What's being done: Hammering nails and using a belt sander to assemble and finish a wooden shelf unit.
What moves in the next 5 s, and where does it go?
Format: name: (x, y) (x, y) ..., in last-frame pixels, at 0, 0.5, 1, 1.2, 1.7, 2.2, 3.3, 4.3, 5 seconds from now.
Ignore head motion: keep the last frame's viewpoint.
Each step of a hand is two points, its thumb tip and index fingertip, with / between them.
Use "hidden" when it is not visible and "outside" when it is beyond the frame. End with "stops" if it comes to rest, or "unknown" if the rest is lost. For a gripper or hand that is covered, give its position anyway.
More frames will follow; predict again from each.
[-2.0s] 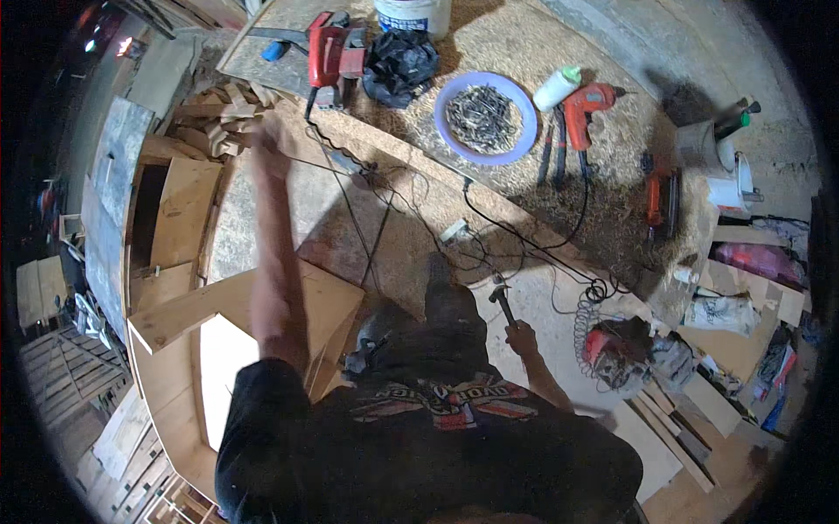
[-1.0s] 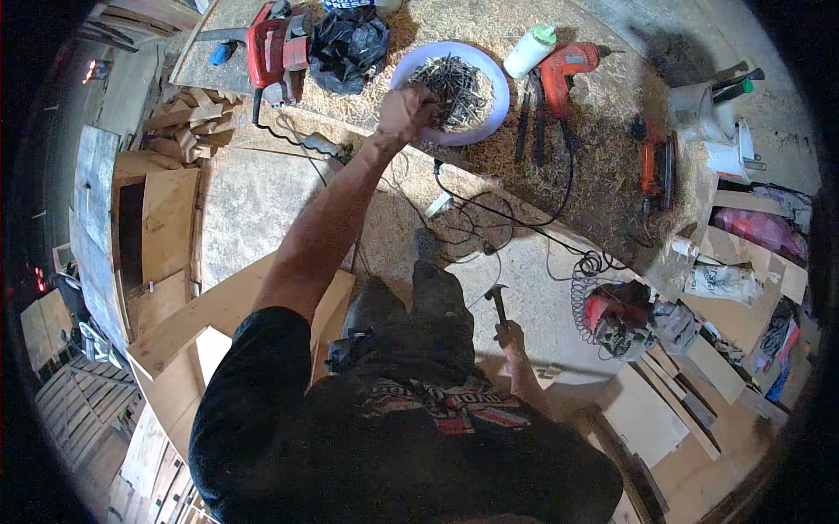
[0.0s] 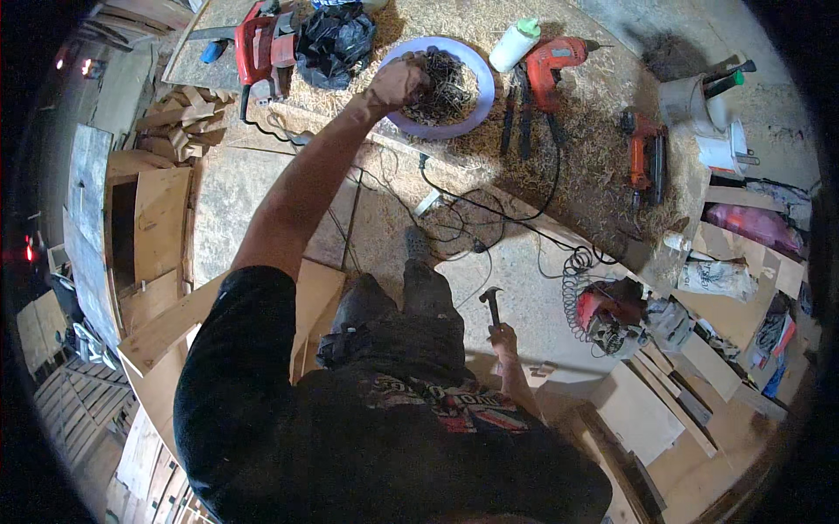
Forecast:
claw hammer: (494, 310) (494, 290) (448, 273) (404, 304) (360, 356) (355, 362) (249, 406) (209, 431) (261, 396)
small nail: hidden (355, 91) (262, 344) (257, 396) (242, 380) (244, 382) (245, 387) hidden hidden
left hand: (422, 86)/(430, 81) (343, 88)/(344, 81) (261, 352)/(261, 338) (256, 397)/(255, 390) (243, 382)/(243, 377) (245, 381)/(242, 380) (246, 386)/(244, 384) (256, 397)/(244, 391) (255, 395)/(243, 392)
right hand: (491, 326)/(493, 328) (493, 308)/(497, 311) (455, 289)/(462, 292) (420, 317)/(428, 320) (378, 368)/(385, 366) (374, 377)/(379, 372) (269, 407)/(248, 401) (244, 430)/(229, 417) (283, 410)/(269, 396)

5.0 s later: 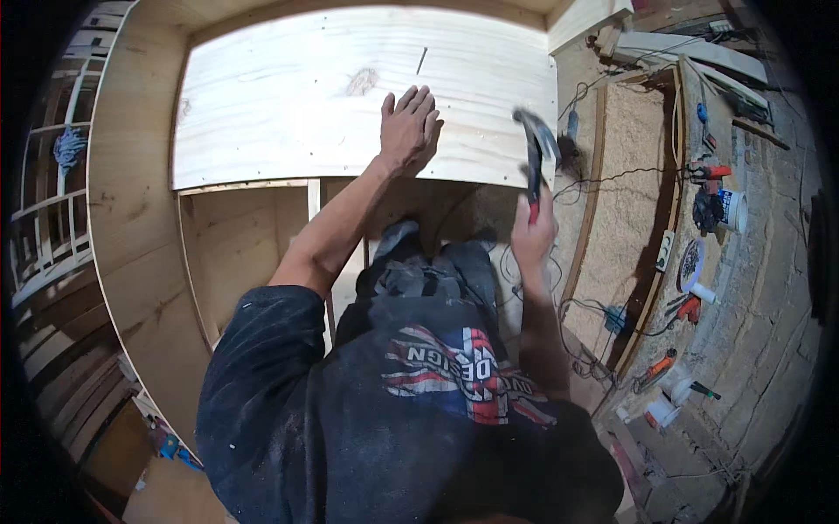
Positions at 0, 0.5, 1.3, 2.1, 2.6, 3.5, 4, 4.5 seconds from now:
claw hammer: (535, 164) (541, 251) (463, 204) (391, 180) (498, 236) (504, 215) (512, 208) (489, 138)
long steel nail: (422, 60) (422, 69) (333, 171) (333, 173) (424, 170) (421, 173) (439, 107) (445, 108)
left hand: (437, 118)/(431, 94) (418, 78)/(412, 78) (334, 168)/(331, 165) (337, 175)/(337, 170) (415, 164)/(417, 159) (416, 177)/(417, 169) (433, 109)/(427, 109) (435, 114)/(430, 115)
right hand: (524, 199)/(539, 177) (530, 282)/(543, 264) (468, 240)/(475, 218) (403, 218)/(409, 187) (483, 270)/(487, 263) (484, 245)/(505, 226) (496, 239)/(515, 221) (483, 164)/(504, 140)

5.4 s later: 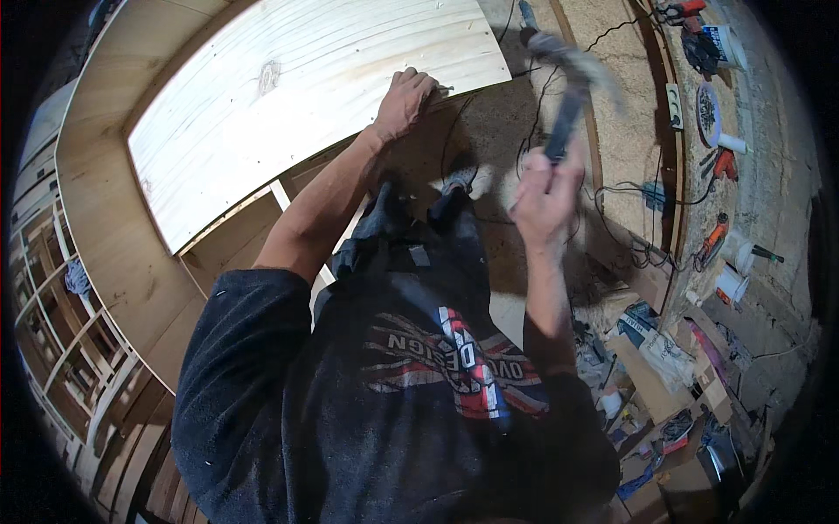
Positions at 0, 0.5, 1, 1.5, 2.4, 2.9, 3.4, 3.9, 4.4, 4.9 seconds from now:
claw hammer: (565, 118) (536, 111) (567, 127) (533, 102) (574, 118) (719, 92) (590, 61) outside (523, 8) (543, 54)
long steel nail: (442, 88) (444, 86) (492, 65) (492, 70) (472, 38) (470, 39) (443, 13) (448, 0) outside outside
left hand: (431, 98)/(438, 87) (436, 93)/(439, 87) (482, 73)/(482, 65) (485, 83)/(486, 72) (462, 46)/(458, 40) (461, 50)/(461, 45) (443, 15)/(437, 18) (447, 9)/(440, 5) (454, 3)/(448, 4) outside
right hand: (536, 160)/(543, 144) (514, 156)/(530, 133) (552, 163)/(564, 147) (546, 138)/(559, 124) (569, 147)/(575, 131) (632, 69)/(628, 58) (584, 91)/(588, 74) (590, 31)/(590, 14) (534, 34)/(538, 17) (540, 75)/(547, 63)

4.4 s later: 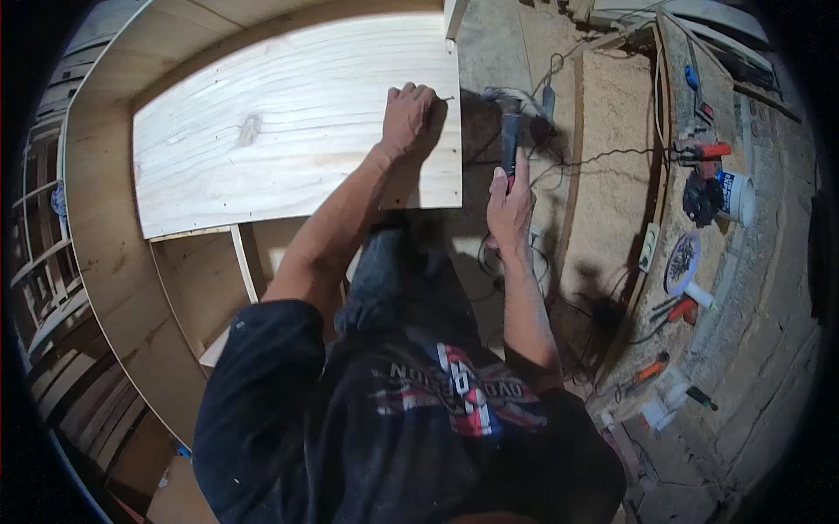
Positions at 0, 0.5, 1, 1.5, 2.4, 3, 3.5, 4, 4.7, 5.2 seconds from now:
claw hammer: (509, 140) (514, 189) (512, 126) (484, 91) (458, 109) (509, 21) (457, 61) (396, 56) (336, 30) (343, 26)
long steel nail: (443, 100) (431, 77) (444, 65) (449, 64) (401, 19) (409, 15) (410, 15) (291, 36) stops
left hand: (445, 110)/(439, 110) (418, 81)/(416, 78) (435, 73)/(433, 71) (444, 74)/(441, 70) (395, 27)/(389, 27) (402, 23)/(399, 19) (410, 27)/(406, 27) (294, 42)/(290, 40) stops
right hand: (504, 176)/(522, 153) (499, 213)/(515, 198) (500, 160)/(519, 141) (483, 126)/(500, 106) (449, 142)/(465, 122) (445, 53)/(476, 27) (447, 97)/(464, 74) (405, 84)/(410, 62) (350, 43)/(349, 30) (354, 45)/(351, 28)

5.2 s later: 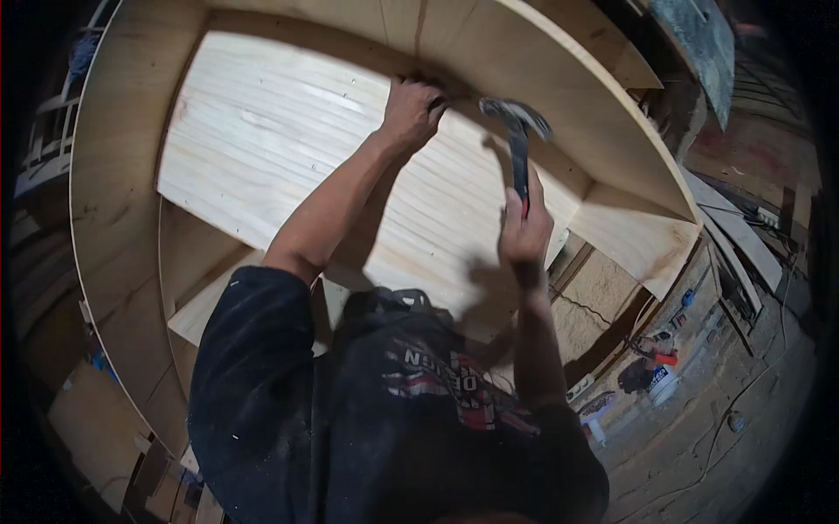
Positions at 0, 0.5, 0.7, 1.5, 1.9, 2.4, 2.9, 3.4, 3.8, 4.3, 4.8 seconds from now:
claw hammer: (519, 157) (533, 300) (529, 307) (496, 136) (545, 261) (495, 353) (484, 350) (539, 396) (515, 376) (487, 355) (533, 402)
long steel nail: (454, 100) (429, 128) (443, 102) (457, 95) (456, 109) (516, 298) (485, 294) stops
left hand: (446, 106)/(449, 102) (422, 131)/(418, 130) (436, 107)/(430, 106) (446, 94)/(455, 90) (447, 110)/(455, 107) (513, 290)/(522, 286) (493, 287)/(492, 278) stops
right hand: (516, 190)/(524, 165) (512, 323)/(522, 310) (510, 331)/(525, 317) (499, 168)/(512, 156) (527, 286)/(540, 273) (482, 364)/(488, 358) (475, 368)/(484, 356) (533, 399)/(531, 393) (509, 378)/(501, 364) (484, 367)/(480, 356) (526, 402)/(525, 392)

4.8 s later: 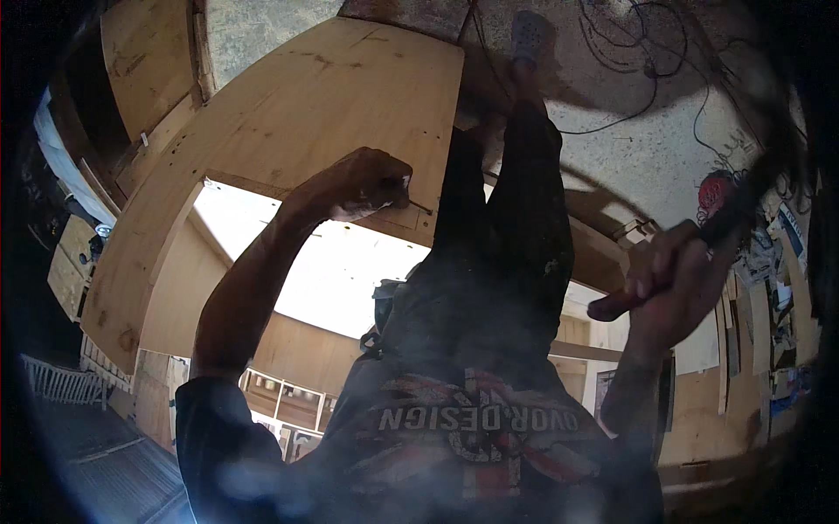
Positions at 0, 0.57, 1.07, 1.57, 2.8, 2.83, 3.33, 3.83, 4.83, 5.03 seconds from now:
claw hammer: (734, 210) (562, 159) (664, 83) (583, 94) (607, 89) (600, 93) (393, 80) (267, 156) (226, 20) (253, 88)
long steel nail: (418, 206) (411, 131) (408, 138) (410, 130) (442, 128) (429, 130) (197, 178) (199, 180) (177, 177) (182, 166)
left hand: (403, 201)/(390, 196) (401, 130)/(393, 129) (395, 137)/(390, 135) (400, 129)/(390, 130) (430, 132)/(422, 132) (406, 131)/(396, 131) (191, 189)/(184, 193) (193, 192)/(187, 197) (174, 186)/(170, 196) (175, 178)/(171, 188)
right hand: (701, 247)/(702, 191) (564, 199)/(569, 173) (641, 118)/(627, 101) (573, 133)/(579, 107) (600, 117)/(606, 109) (595, 118)/(599, 109) (414, 114)/(412, 82) (297, 179)/(302, 153) (243, 50)/(243, 29) (240, 146)/(227, 109)

